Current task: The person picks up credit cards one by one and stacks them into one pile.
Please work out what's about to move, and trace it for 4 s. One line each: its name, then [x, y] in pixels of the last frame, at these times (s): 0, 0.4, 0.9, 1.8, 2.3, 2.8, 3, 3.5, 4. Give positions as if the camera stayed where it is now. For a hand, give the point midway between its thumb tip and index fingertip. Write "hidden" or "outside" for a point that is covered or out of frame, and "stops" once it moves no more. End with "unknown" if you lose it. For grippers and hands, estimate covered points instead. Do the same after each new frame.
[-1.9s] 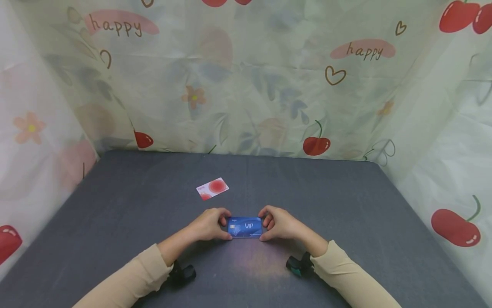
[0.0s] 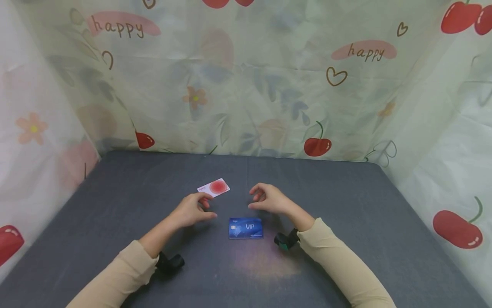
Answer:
left hand: [215, 205] [208, 200] [203, 195] stops
right hand: [250, 199] [244, 192] [235, 189] [227, 186] stops

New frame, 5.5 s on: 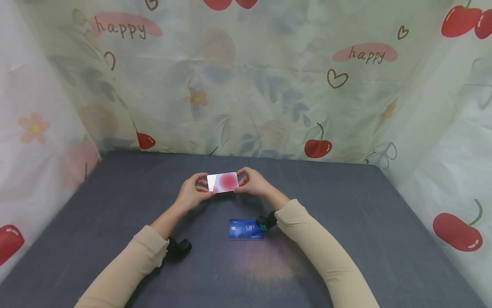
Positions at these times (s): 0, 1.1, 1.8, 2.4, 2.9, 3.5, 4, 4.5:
pink and white credit card: [223, 182] [230, 185] [235, 190] [238, 195] [240, 200] [242, 206] [245, 210] [245, 215]
left hand: [213, 183] [218, 185] [222, 190] [224, 194] [226, 199] [229, 205] [231, 209] [232, 213]
right hand: [237, 182] [244, 184] [248, 189] [251, 193] [253, 198] [256, 205] [257, 209] [259, 214]

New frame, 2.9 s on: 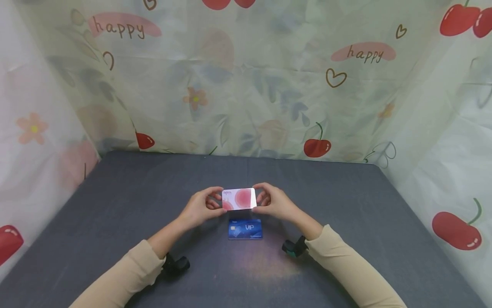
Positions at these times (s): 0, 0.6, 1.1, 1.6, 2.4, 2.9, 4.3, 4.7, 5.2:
pink and white credit card: [239, 199] [241, 206] [243, 210] [244, 215] [245, 221] [245, 224] stops
left hand: [225, 198] [227, 205] [230, 209] [231, 213] [231, 219] [232, 221] stops
right hand: [252, 198] [255, 204] [256, 209] [258, 213] [258, 219] [258, 222] [258, 224] stops

